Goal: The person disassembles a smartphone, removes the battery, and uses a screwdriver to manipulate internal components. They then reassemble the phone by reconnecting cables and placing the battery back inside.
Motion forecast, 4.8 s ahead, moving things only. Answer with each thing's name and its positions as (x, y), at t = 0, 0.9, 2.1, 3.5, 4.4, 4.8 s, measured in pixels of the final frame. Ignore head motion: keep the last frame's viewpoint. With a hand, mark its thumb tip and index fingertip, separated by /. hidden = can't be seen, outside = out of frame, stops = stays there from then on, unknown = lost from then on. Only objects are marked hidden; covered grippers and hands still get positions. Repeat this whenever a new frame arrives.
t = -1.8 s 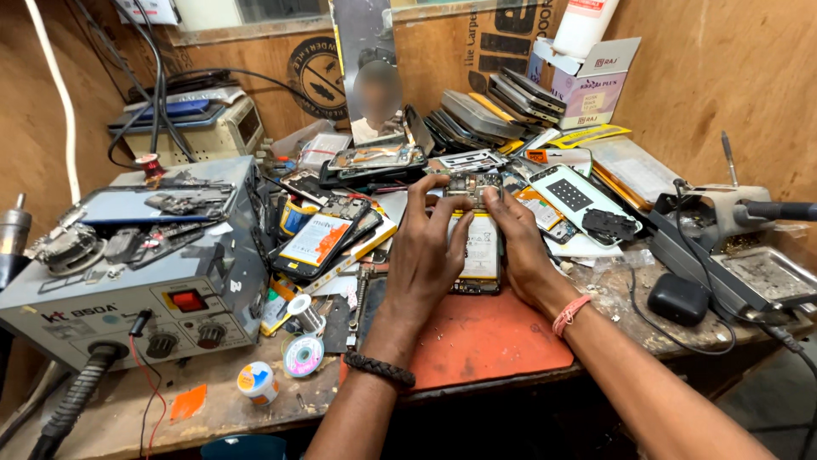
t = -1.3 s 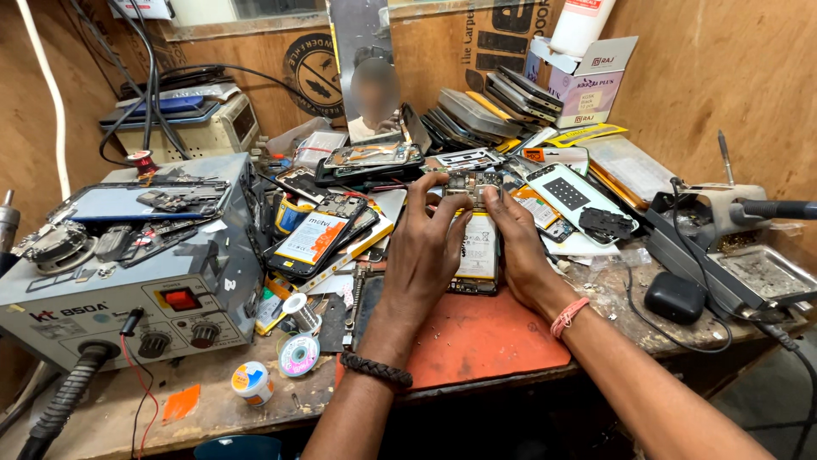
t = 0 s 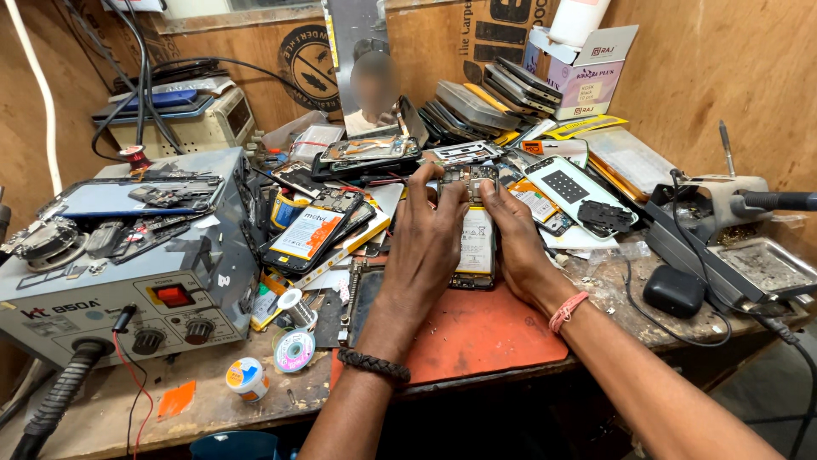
left hand: (463, 206)/(461, 184) (466, 209)/(454, 181) (473, 208)/(465, 192) (476, 227)/(464, 210) (486, 227)/(468, 232) (486, 227)/(468, 232)

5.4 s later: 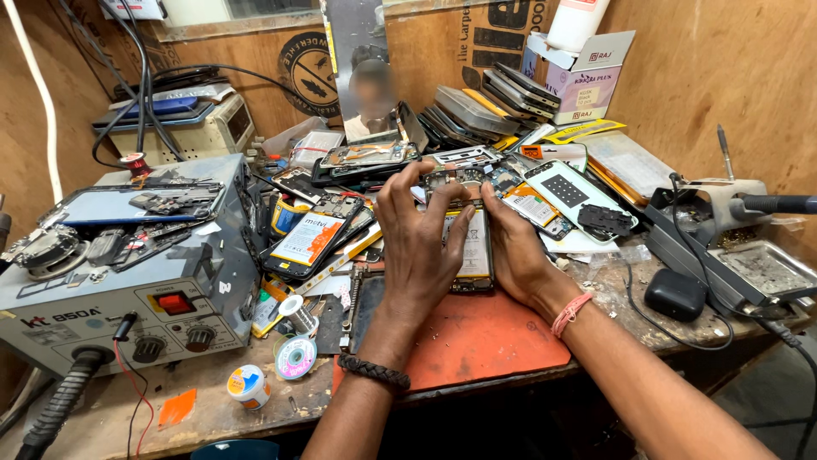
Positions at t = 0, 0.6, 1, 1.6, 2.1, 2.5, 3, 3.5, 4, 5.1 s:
white battery with yellow edges: (470, 244) (470, 244) (470, 244) (470, 244) (470, 244) (470, 244) (470, 246) (470, 246) (455, 224) (417, 213)
phone motherboard: (460, 183) (460, 183) (460, 183) (460, 183) (460, 183) (460, 183) (460, 183) (460, 183) (477, 179) (472, 190)
left hand: (470, 214)/(460, 195) (472, 216)/(466, 200) (474, 216)/(465, 200) (475, 219)/(470, 199) (474, 221)/(467, 201) (476, 219)/(460, 209) (486, 241)/(472, 246) (484, 237)/(466, 244) (442, 203)/(441, 210) (387, 188)/(384, 193)
right hand: (491, 188)/(456, 189) (488, 189)/(450, 192) (488, 188)/(451, 193) (491, 188)/(454, 194) (489, 187)/(449, 195) (496, 190)/(464, 186) (493, 188)/(463, 191) (495, 188)/(463, 187) (509, 180)/(468, 186) (507, 179)/(463, 190)

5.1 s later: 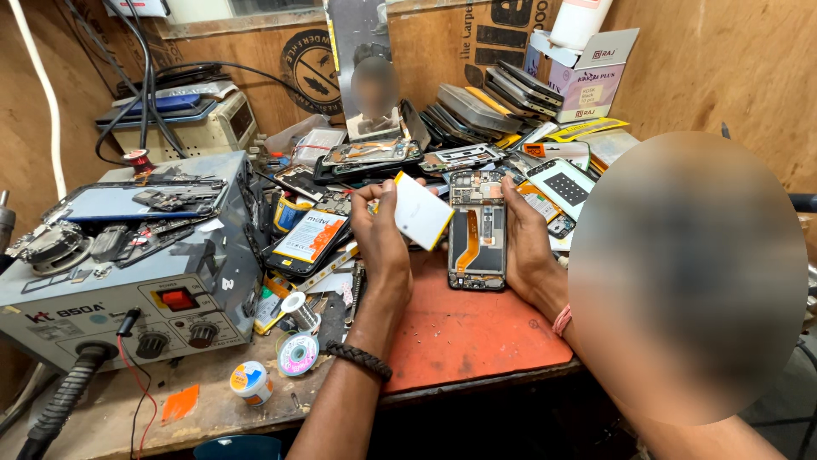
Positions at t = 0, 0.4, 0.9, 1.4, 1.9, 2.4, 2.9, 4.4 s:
white battery with yellow edges: (420, 211) (415, 223) (406, 226) (398, 230) (391, 233) (382, 215) (398, 217) (406, 219)
left hand: (390, 186)/(387, 191) (424, 191)/(409, 175) (440, 195)/(440, 183) (431, 194)/(439, 202) (371, 199)/(376, 188) (383, 201)/(370, 183) (389, 194)/(379, 195) (380, 212)/(366, 197)
right hand: (510, 177)/(466, 188) (518, 171)/(458, 190) (512, 173)/(466, 189) (486, 185)/(448, 201) (492, 187)/(460, 201) (492, 186)/(460, 202) (501, 178)/(460, 200) (518, 174)/(462, 197)

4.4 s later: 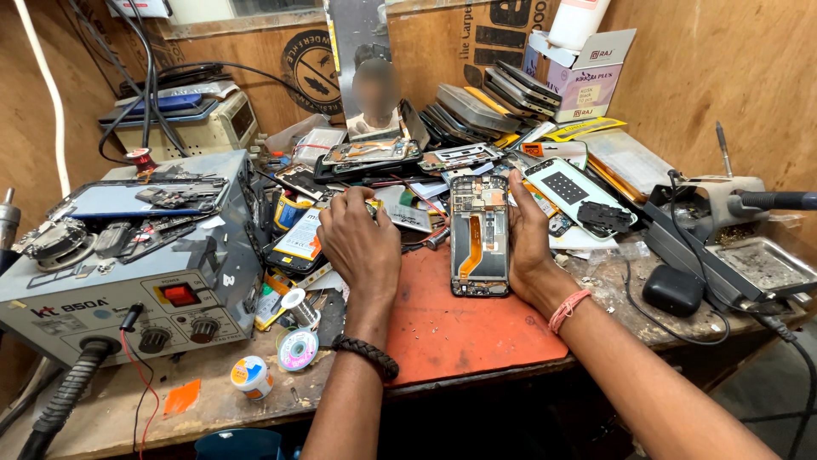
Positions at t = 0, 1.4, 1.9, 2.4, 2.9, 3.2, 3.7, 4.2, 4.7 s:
opened smartphone frame: (480, 236) (478, 237) (477, 237) (476, 239) (479, 240) (480, 241) (479, 239) (479, 241) (457, 224)
phone motherboard: (479, 194) (477, 195) (476, 194) (473, 196) (478, 200) (479, 201) (478, 199) (478, 200) (448, 184)
left hand: (380, 210)/(367, 195) (462, 216)/(455, 184) (460, 213)/(454, 187) (454, 206)/(447, 180) (497, 276)/(485, 262) (490, 287)/(490, 268) (485, 276)/(481, 265) (465, 230)/(453, 215) (439, 212)/(440, 209)
right hand: (517, 172)/(462, 195) (511, 174)/(466, 186) (521, 172)/(464, 195) (514, 176)/(462, 196) (510, 185)/(469, 207) (512, 184)/(466, 197) (513, 183)/(468, 195) (510, 182)/(467, 191) (523, 175)/(485, 187)

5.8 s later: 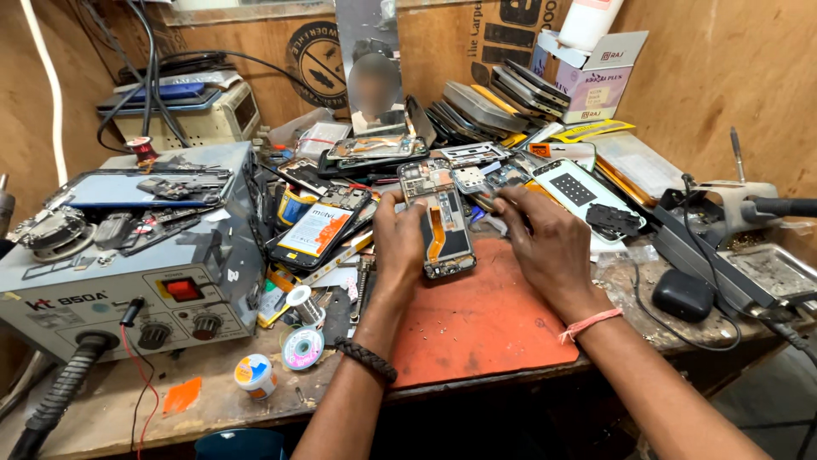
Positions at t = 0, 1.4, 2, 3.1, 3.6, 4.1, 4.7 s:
metal tweezers: (492, 202) (514, 212) (503, 231) (515, 219) (537, 207) (550, 200) (573, 193)
phone motherboard: (426, 179) (412, 177) (406, 181) (413, 182) (422, 183) (429, 186) (432, 188)
left hand: (418, 201)/(420, 197) (416, 213)/(405, 193) (410, 213)/(398, 196) (415, 215)/(405, 195) (422, 217)/(413, 196) (426, 219)/(419, 198) (427, 224)/(420, 201)
right hand: (502, 206)/(503, 195) (480, 228)/(480, 230) (468, 248)/(466, 241) (480, 234)/(477, 231) (496, 217)/(493, 213) (509, 203)/(506, 200) (526, 190)/(528, 189)

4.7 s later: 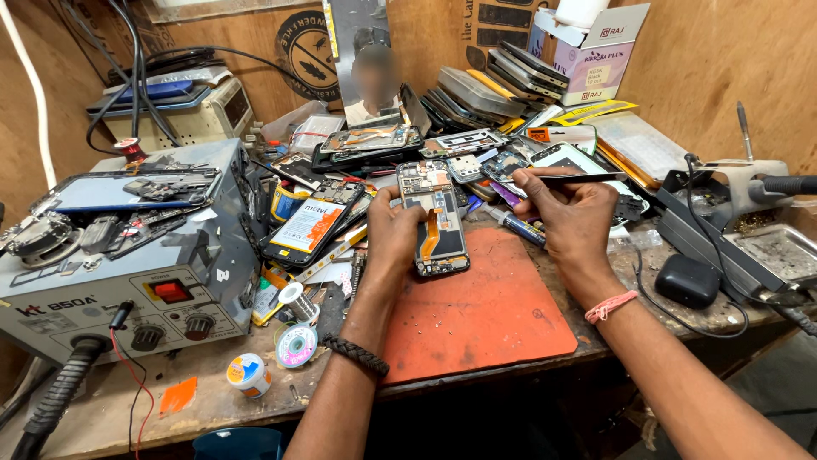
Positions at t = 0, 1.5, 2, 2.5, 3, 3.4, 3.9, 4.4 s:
opened smartphone frame: (433, 218) (438, 218) (448, 222) (450, 222) (453, 223) (455, 229) stops
metal tweezers: (568, 178) (501, 213) hidden hidden hidden hidden hidden hidden
phone motherboard: (424, 178) (430, 176) (445, 176) (446, 177) (451, 176) (451, 182) (456, 181) (447, 180)
left hand: (420, 215)/(413, 191) (425, 210)/(420, 192) (436, 197)/(431, 188) (439, 195)/(433, 188) (446, 194)/(439, 189) (447, 188)/(412, 165) (440, 192)/(436, 168) (416, 179)/(417, 166)
right hand: (519, 176)/(522, 175) (494, 222)/(516, 224) (484, 221)/(484, 208) (493, 204)/(483, 200) (475, 218)/(476, 217) stops

